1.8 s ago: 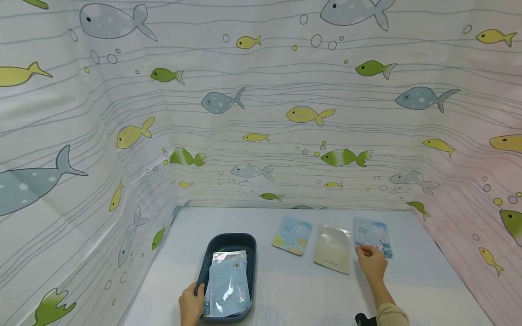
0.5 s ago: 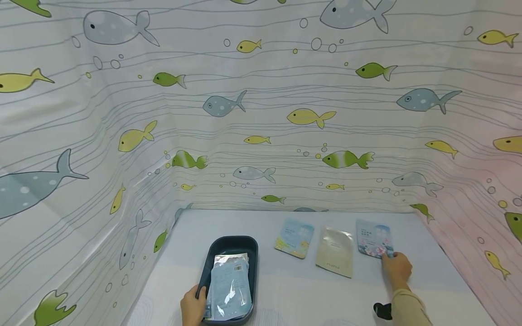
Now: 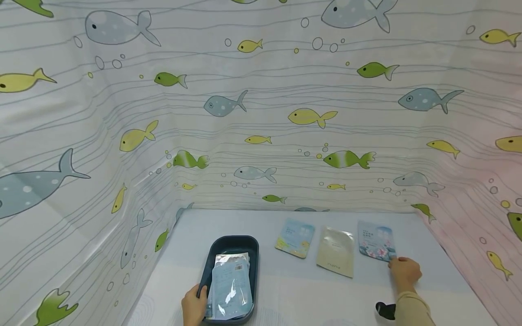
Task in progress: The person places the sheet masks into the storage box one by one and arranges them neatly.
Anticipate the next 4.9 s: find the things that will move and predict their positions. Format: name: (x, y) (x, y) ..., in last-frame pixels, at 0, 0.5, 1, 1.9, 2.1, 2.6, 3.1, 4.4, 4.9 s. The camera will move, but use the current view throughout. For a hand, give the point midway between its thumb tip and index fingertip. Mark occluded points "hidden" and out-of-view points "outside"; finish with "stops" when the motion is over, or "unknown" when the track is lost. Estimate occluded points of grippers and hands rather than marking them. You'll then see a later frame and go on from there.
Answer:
blue sheet mask with pink flowers: (377, 242) (379, 245) (381, 248) (371, 252) (367, 253) (358, 253) (349, 253) (310, 257) (295, 259)
right hand: (396, 262) (399, 270) (399, 275) (389, 278) (386, 280) (378, 279) (367, 278) (329, 278) (314, 278)

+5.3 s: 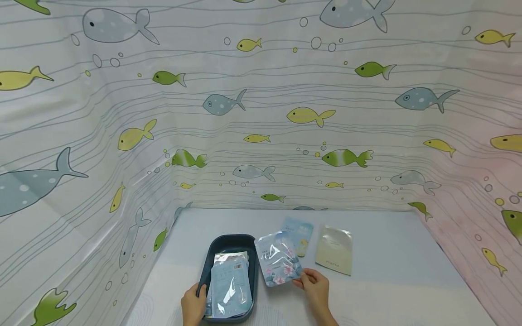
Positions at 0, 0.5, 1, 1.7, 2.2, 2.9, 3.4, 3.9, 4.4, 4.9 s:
blue sheet mask with pink flowers: (278, 259) (260, 265) (246, 270) (230, 283) stops
right hand: (298, 274) (279, 276) (265, 280) (244, 287) unknown

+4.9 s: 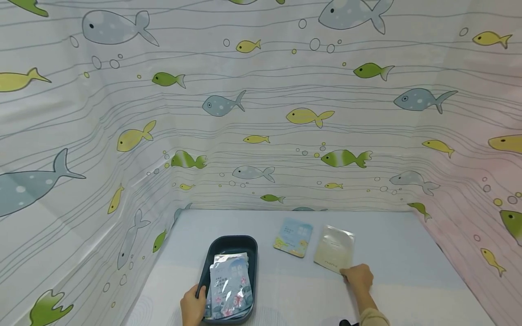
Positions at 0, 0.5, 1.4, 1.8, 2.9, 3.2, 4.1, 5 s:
cream sheet mask: (334, 249) (336, 251) (337, 251) (332, 256) (305, 260) (295, 261) (267, 265) (240, 270)
right hand: (344, 274) (349, 274) (352, 278) (348, 285) (321, 286) (311, 285) (282, 287) (255, 289)

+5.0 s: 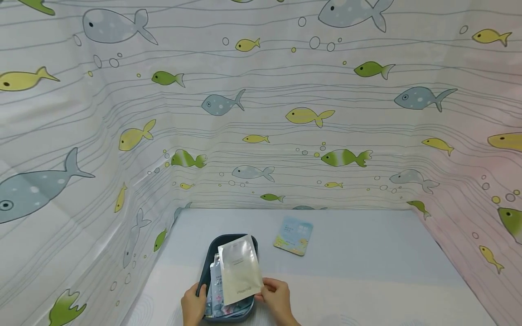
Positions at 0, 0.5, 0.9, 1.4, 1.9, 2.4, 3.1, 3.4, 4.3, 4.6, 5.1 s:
cream sheet mask: (241, 269) (235, 277) (235, 281) (227, 286) stops
light blue and yellow sheet mask: (294, 236) (294, 236) (294, 236) (294, 236) (294, 236) (294, 236) (293, 238) (294, 238) (293, 245) (294, 249) (294, 256)
right hand: (256, 288) (245, 291) (245, 292) (250, 288) (288, 263) (300, 256) (299, 252) (299, 252) (302, 261) (304, 266) (306, 274)

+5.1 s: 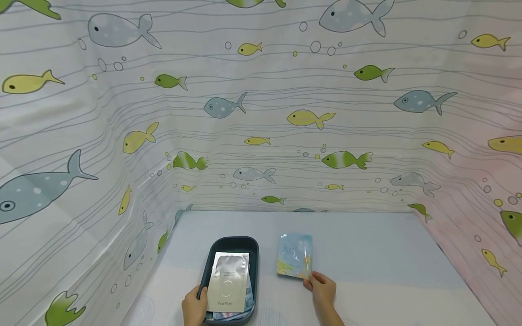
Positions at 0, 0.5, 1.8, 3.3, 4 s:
light blue and yellow sheet mask: (294, 255) (296, 261) (279, 256) (232, 279) (228, 285)
right hand: (306, 277) (308, 284) (294, 278) (245, 288) (242, 294)

